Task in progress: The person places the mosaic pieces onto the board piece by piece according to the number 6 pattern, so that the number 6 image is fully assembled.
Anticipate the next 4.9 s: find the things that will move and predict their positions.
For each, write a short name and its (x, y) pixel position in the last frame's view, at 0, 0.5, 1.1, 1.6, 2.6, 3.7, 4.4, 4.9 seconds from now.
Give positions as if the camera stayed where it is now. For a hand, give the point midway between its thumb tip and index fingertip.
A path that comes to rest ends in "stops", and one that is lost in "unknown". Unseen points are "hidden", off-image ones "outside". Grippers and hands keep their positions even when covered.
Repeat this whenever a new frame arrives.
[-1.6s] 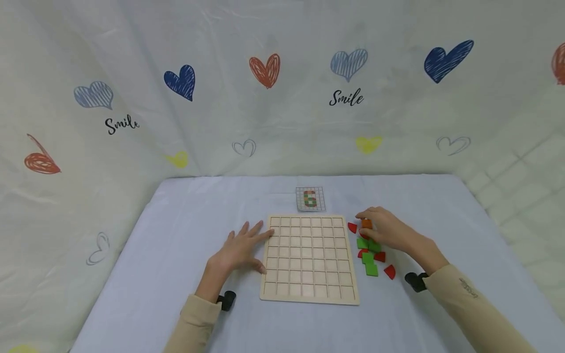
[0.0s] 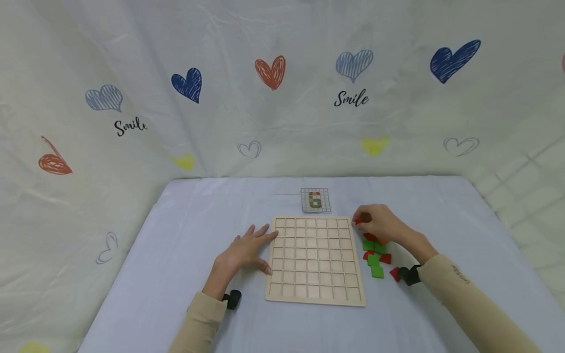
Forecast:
red quarter-circle mosaic piece: (358, 222) (352, 223) (336, 226) (326, 228) stops
right hand: (364, 225) (357, 225) (343, 227) (335, 228) (331, 228) (339, 229) (369, 224) (377, 227)

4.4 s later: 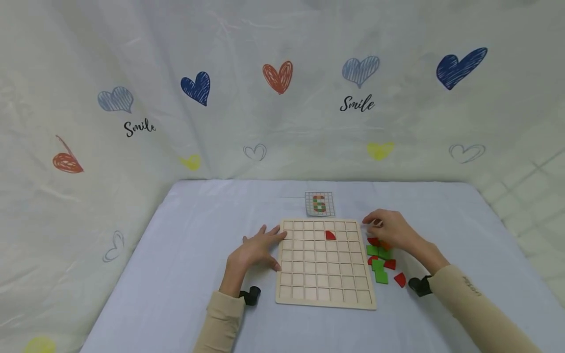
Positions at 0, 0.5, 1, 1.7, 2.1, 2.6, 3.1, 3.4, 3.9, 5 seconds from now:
orange square mosaic piece: (377, 230) (377, 231) (377, 230) (377, 229) (371, 228) (359, 228) (348, 229) (341, 229) (329, 231) (320, 235)
right hand: (373, 228) (381, 231) (383, 231) (381, 230) (377, 229) (366, 229) (356, 230) (349, 230) (337, 233) (328, 236)

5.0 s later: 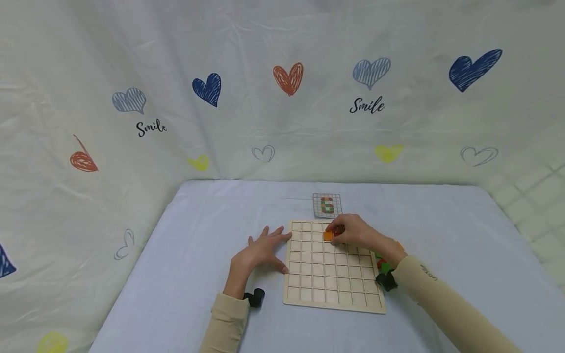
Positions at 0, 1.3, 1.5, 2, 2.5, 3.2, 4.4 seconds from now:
right hand: (336, 238) (374, 238) (382, 237) (391, 237) (397, 240) (393, 247) (387, 244)

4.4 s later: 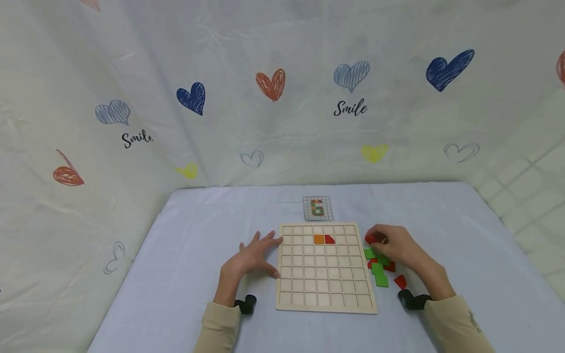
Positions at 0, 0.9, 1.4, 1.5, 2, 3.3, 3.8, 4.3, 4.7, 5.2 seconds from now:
red quarter-circle mosaic piece: (371, 238) (347, 235) (327, 235) (324, 235) (312, 235) (307, 240) stops
right hand: (376, 243) (350, 241) (333, 239) (330, 237) (319, 235) (312, 237) (321, 233) (343, 235) (359, 242) (371, 252)

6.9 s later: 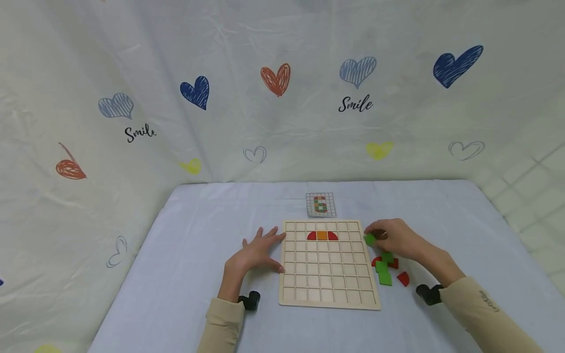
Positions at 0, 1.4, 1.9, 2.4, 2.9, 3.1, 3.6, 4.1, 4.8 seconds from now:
green square mosaic piece: (371, 239) (332, 238) (322, 240) (315, 243) stops
right hand: (377, 241) (339, 241) (329, 243) (322, 245) (319, 247) (318, 247) (322, 247) (339, 244) (372, 242)

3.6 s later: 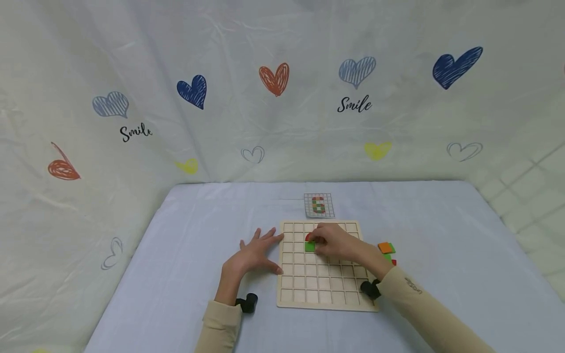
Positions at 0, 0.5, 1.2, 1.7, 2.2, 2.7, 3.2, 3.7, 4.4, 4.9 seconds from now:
orange square mosaic piece: (386, 248) (386, 248) (386, 248) (386, 248) (386, 246) (386, 245) (378, 245) (367, 243) (350, 245) (337, 251)
right hand: (320, 248) (338, 245) (371, 243) (386, 247) (388, 250) (387, 249) (383, 245) (375, 245) (357, 246) (344, 252)

